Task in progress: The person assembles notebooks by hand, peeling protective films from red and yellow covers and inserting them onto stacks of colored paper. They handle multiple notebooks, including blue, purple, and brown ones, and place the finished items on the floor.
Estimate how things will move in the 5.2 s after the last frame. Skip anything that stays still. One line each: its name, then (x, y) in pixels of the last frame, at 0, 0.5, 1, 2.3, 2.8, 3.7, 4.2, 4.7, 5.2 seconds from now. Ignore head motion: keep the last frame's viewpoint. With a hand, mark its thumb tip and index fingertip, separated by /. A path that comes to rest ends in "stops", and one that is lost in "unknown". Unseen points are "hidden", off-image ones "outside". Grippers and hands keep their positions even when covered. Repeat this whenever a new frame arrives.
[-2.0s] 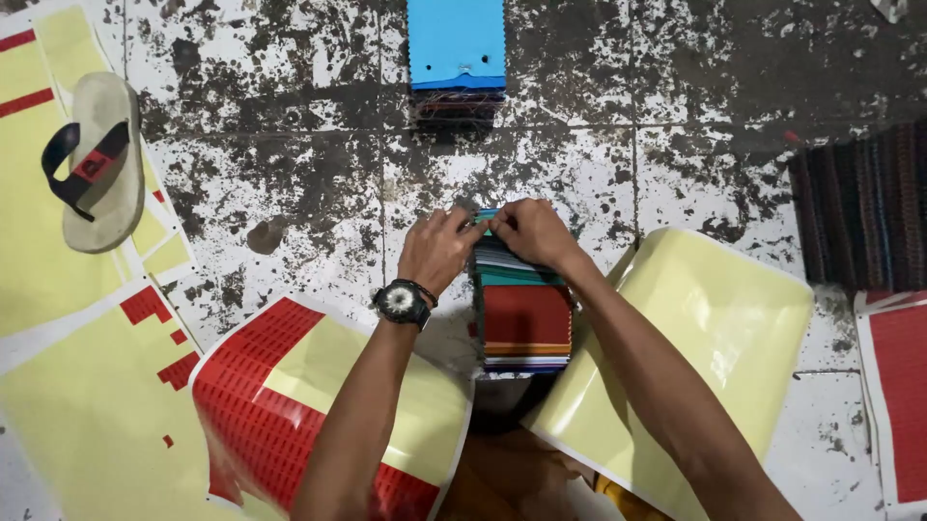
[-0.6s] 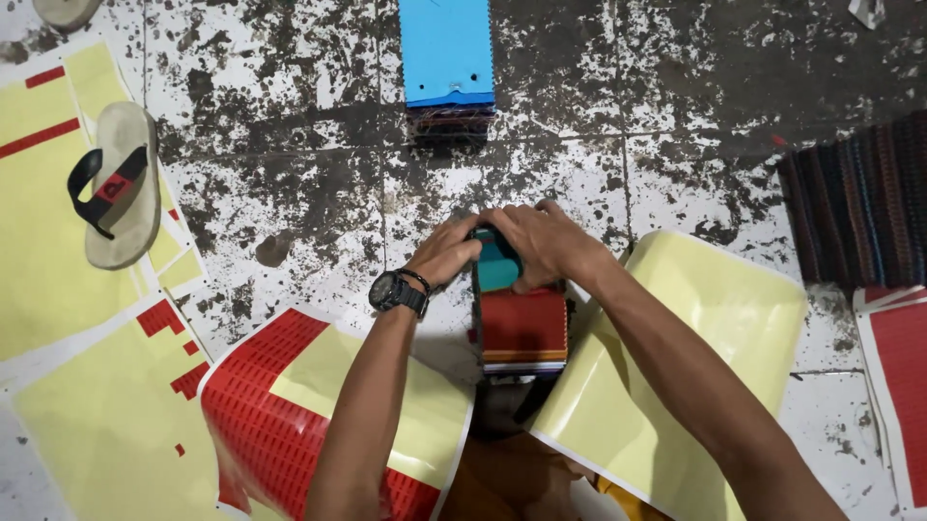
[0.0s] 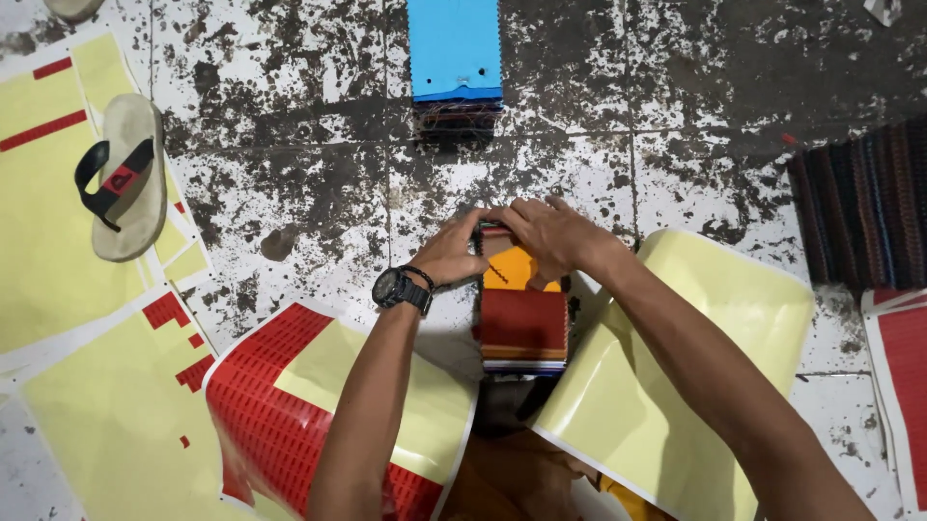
multicolored swatch booklet with light blue cover and red label: (523, 300) (522, 300) (525, 328) (515, 300) (523, 336) (512, 126) outside outside outside
left hand: (484, 274)/(489, 220) (500, 251)/(496, 229) (496, 300)/(506, 261) (516, 235)/(491, 210) (502, 274)/(485, 229) (519, 257)/(512, 215) (426, 49)/(400, 62) (420, 48)/(401, 70) outside
right hand: (532, 292)/(496, 218) (519, 238)/(511, 200) (502, 367)/(503, 373) (532, 276)/(551, 247) (531, 307)/(532, 260) (543, 44)/(547, 27) outside outside outside

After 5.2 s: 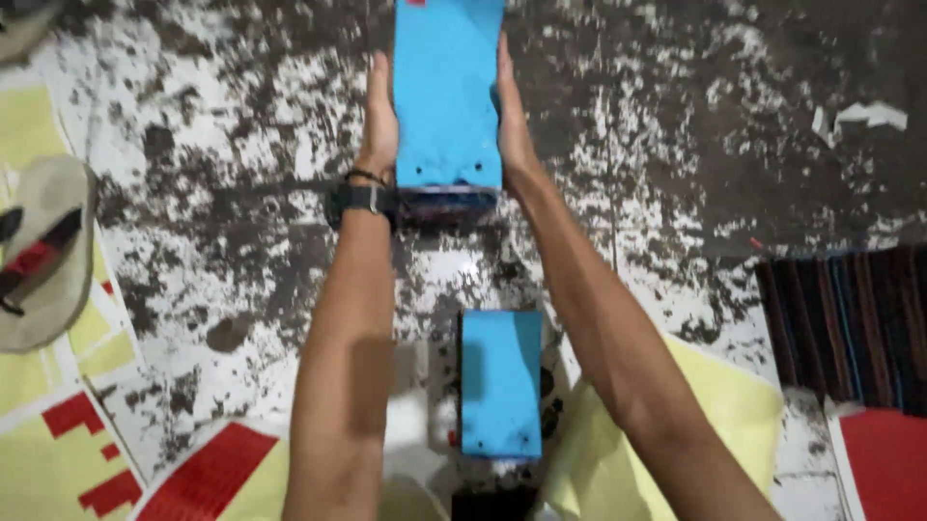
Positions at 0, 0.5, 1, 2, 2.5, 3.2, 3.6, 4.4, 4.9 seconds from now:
multicolored swatch booklet with light blue cover and red label: (448, 90) (474, 170) stops
bare yellow backing sheet: (666, 441) (666, 441) (654, 473) (709, 506) outside outside (820, 428) stops
full red sticker sheet with white border: (886, 466) (886, 466) (886, 466) (886, 466) (886, 466) (922, 459) outside outside outside
left hand: (369, 75)/(379, 50) (440, 269)/(436, 273) outside outside/(662, 483) outside (788, 476)/(796, 464) (827, 454)/(844, 420) outside outside
right hand: (509, 78)/(506, 35) (605, 325)/(622, 346) outside outside/(831, 516) outside outside outside outside outside

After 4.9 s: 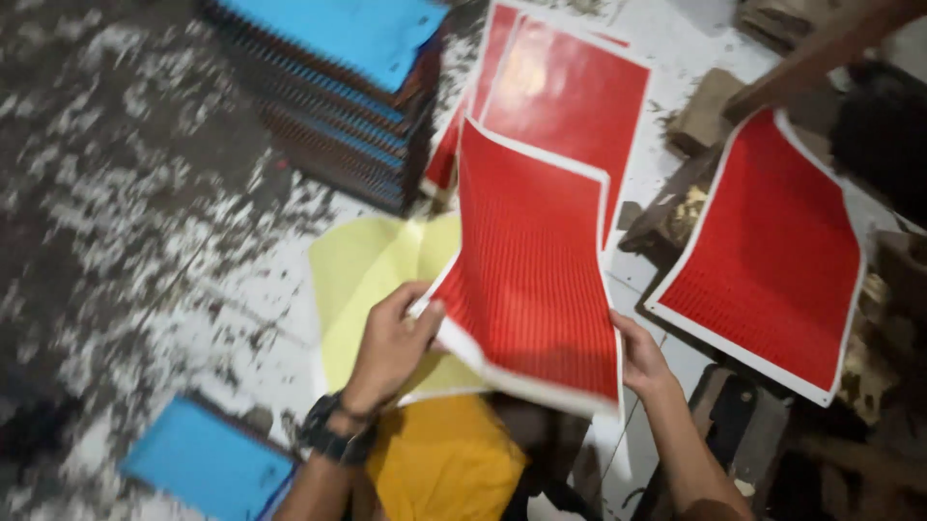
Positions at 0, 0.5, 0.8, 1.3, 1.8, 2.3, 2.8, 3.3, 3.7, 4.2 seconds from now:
full red sticker sheet with white border: (533, 275) (393, 408) (355, 428) (379, 359) (386, 348) (357, 383) (363, 369) (371, 357) (367, 359) (371, 351)
left hand: (444, 311)/(448, 295) (279, 460)/(232, 437) (307, 503)/(233, 470) (394, 463)/(370, 417) (386, 441)/(402, 426) (420, 454)/(414, 419) (434, 449)/(398, 422) (436, 463)/(446, 449) (446, 473)/(437, 456) (427, 471)/(427, 441)
right hand: (608, 308)/(587, 313) (469, 415)/(475, 395) (468, 421)/(473, 403) (491, 362)/(502, 348) (491, 355)/(498, 345) (511, 415)/(514, 424) (455, 472)/(470, 450) (455, 470)/(460, 459) (477, 474)/(465, 450) (449, 455)/(459, 445)

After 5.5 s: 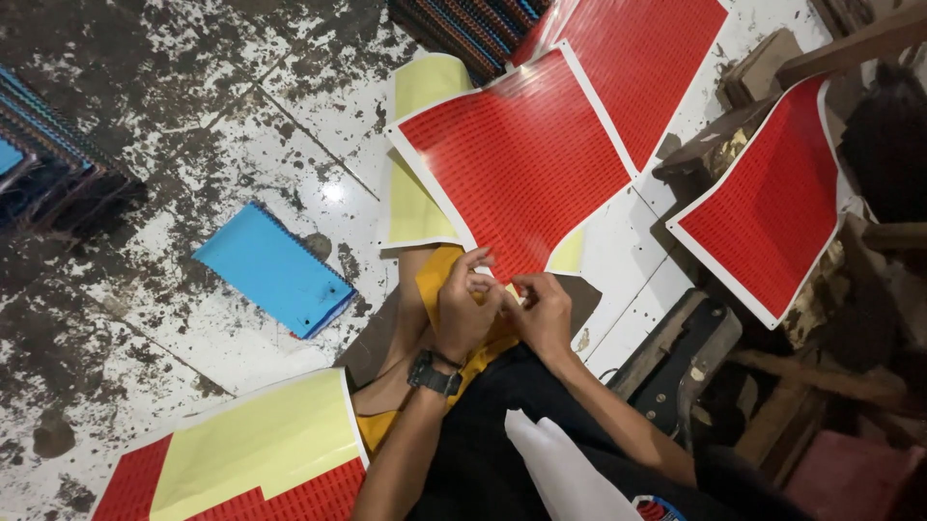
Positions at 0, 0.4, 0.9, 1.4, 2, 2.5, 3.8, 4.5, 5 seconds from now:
left hand: (499, 287)/(486, 248) (489, 276)/(498, 241) (496, 275)/(508, 247) (505, 273)/(491, 240) (505, 261)/(505, 231) (506, 265)/(509, 236) (479, 248)/(485, 216) (466, 230)/(481, 208) (466, 248)/(477, 209)
right hand: (505, 295)/(513, 279) (503, 291)/(517, 282) (505, 289)/(516, 280) (523, 287)/(524, 261) (509, 285)/(517, 272) (507, 282)/(517, 268) (523, 261)/(533, 255) (503, 285)/(511, 278) (505, 272)/(521, 255)

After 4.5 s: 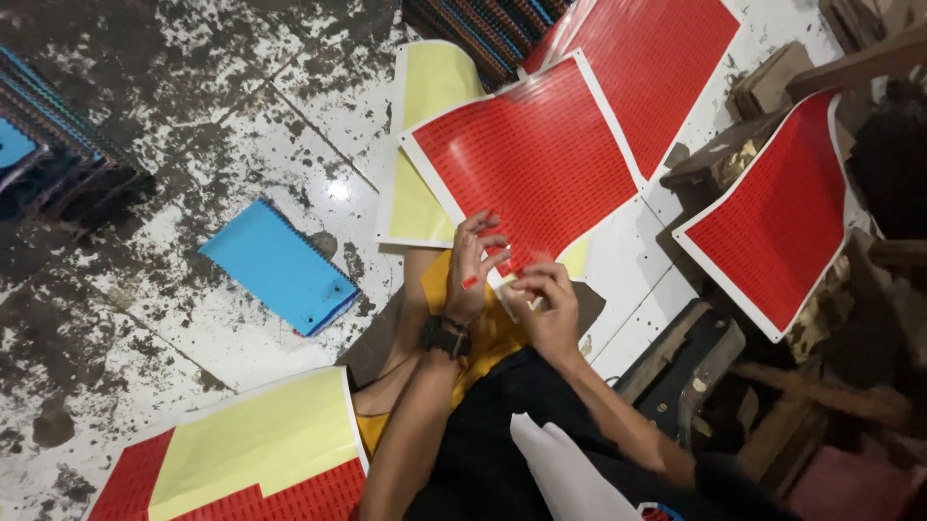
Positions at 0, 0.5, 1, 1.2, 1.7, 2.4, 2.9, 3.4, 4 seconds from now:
left hand: (470, 235)/(485, 213) (469, 253)/(481, 214) (467, 238)/(487, 216) (480, 267)/(485, 215) (438, 245)/(458, 227) (231, 358)/(285, 337) (229, 326)/(201, 311) (212, 288)/(207, 277) (209, 288)/(192, 261)
right hand: (505, 290)/(514, 284) (507, 277)/(523, 261) (501, 276)/(509, 278) (510, 289)/(520, 284) (501, 267)/(507, 261) (308, 338)/(300, 335) (247, 270)/(244, 269) (220, 254)/(220, 257) (216, 249)/(212, 248)

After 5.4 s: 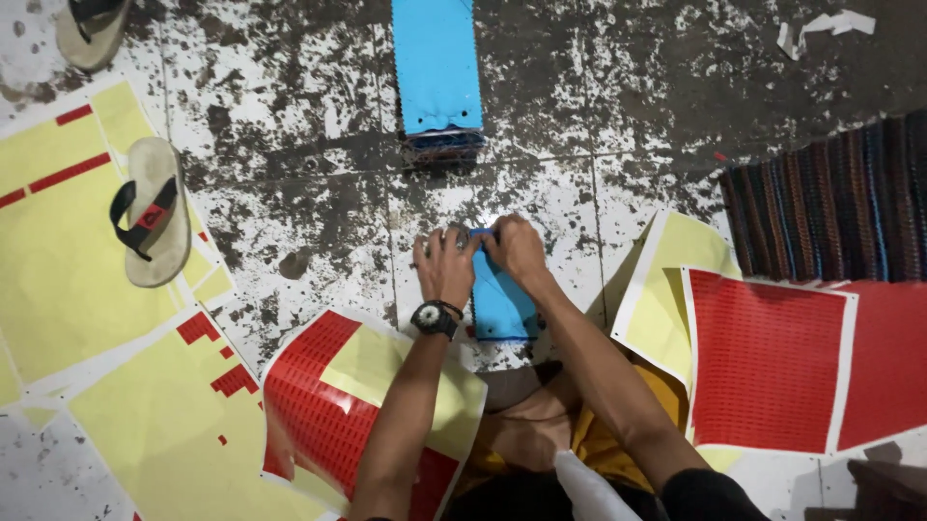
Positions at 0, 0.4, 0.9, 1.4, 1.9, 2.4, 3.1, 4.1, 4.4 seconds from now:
left hand: (464, 250)/(477, 240) (451, 254)/(463, 235) (462, 253)/(474, 230) (455, 251)/(464, 233) (465, 250)/(478, 240) (452, 245)/(463, 229) (458, 248)/(473, 229) (464, 252)/(475, 232) (465, 231)/(466, 218)
right hand: (485, 238)/(494, 234) (490, 235)/(494, 240) (486, 257)/(483, 252) (490, 245)/(487, 245) (492, 237)/(489, 224) (490, 237)/(491, 242) (485, 259)/(480, 257) (492, 232)/(495, 236) (490, 276)/(489, 261)

